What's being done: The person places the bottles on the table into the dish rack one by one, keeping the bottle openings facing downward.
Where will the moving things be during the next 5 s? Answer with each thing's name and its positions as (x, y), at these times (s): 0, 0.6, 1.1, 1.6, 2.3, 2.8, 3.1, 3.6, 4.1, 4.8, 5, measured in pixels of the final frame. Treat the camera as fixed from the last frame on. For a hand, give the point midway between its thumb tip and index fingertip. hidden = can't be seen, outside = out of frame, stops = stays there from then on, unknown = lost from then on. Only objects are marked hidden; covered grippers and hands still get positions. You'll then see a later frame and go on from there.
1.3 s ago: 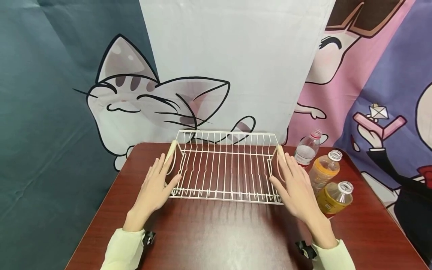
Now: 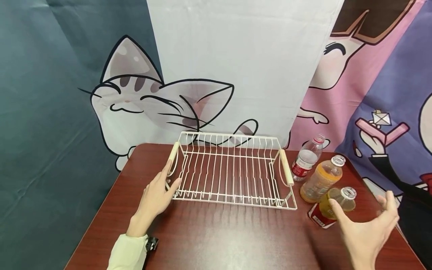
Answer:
plastic bottle with yellow and red label: (331, 208) (331, 207) (334, 208) (337, 204) (332, 196) (317, 192) (307, 188) (296, 184) (276, 181) (257, 188) (256, 189)
left hand: (174, 170) (174, 170) (174, 170) (174, 170) (174, 170) (173, 169) (173, 169) (176, 167) (198, 171) (235, 183) (240, 187)
right hand: (362, 196) (340, 206) (340, 209) (345, 205) (334, 196) (318, 190) (311, 188) (299, 182) (280, 181) (261, 188) (258, 189)

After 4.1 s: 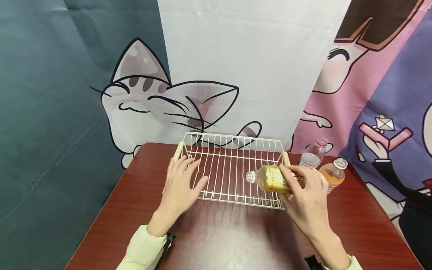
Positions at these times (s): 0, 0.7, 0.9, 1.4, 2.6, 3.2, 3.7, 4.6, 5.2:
plastic bottle with yellow and red label: (277, 179) (259, 186) (258, 187) (257, 190) (248, 172) (248, 169) (251, 172) (252, 170) (255, 169)
left hand: (202, 169) (238, 182) (243, 186) (247, 190) (231, 179) (231, 180) (237, 185) (222, 183) (183, 174)
right hand: (282, 181) (263, 188) (260, 188) (260, 190) (292, 171) (272, 165) (267, 162) (263, 160) (267, 160)

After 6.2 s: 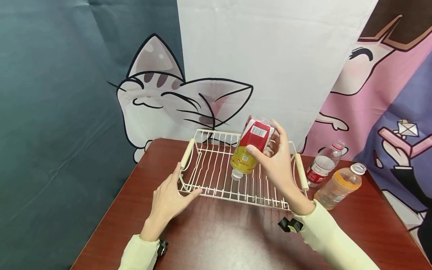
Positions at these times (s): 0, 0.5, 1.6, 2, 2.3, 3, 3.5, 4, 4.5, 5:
plastic bottle with yellow and red label: (251, 146) (232, 135) (215, 131) (211, 137) (209, 140) (207, 144) stops
right hand: (261, 133) (239, 119) (219, 116) (213, 123) (212, 126) (209, 130) stops

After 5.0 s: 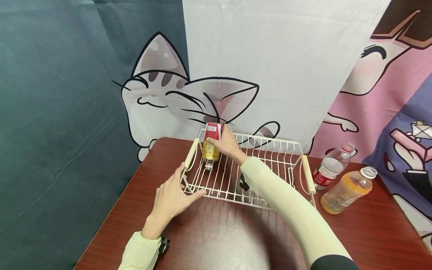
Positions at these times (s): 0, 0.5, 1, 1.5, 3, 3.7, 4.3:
right hand: (214, 132) (214, 131) (217, 129) (228, 121) (312, 164) (351, 180) (376, 189)

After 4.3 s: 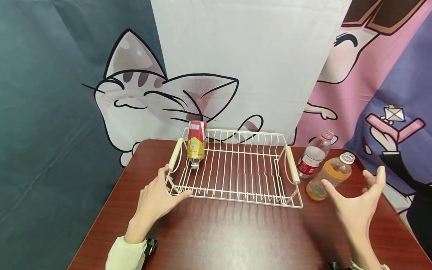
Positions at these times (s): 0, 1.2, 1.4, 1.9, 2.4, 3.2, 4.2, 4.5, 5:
clear plastic bottle with orange label: (329, 178) (328, 178) (329, 179) (331, 181) (337, 177) (332, 172) (323, 171) (315, 172) (295, 176)
left hand: (178, 178) (178, 178) (178, 178) (178, 179) (178, 178) (175, 175) (180, 174) (194, 176) (222, 179)
right hand: (355, 174) (325, 180) (325, 181) (327, 182) (333, 178) (332, 175) (325, 171) (318, 171) (300, 175)

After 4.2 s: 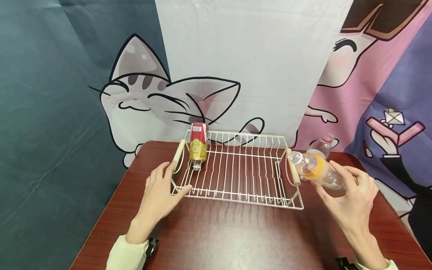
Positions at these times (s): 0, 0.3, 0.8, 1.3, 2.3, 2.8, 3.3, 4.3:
clear plastic bottle with orange label: (322, 172) (314, 172) (294, 176) (277, 185) (271, 187) (269, 181) (274, 173) (278, 171)
left hand: (182, 174) (196, 176) (223, 179) (257, 189) (257, 190) (252, 185) (251, 182) (258, 190)
right hand: (325, 173) (318, 172) (300, 176) (280, 184) (273, 187) (285, 182) (316, 171) (288, 164)

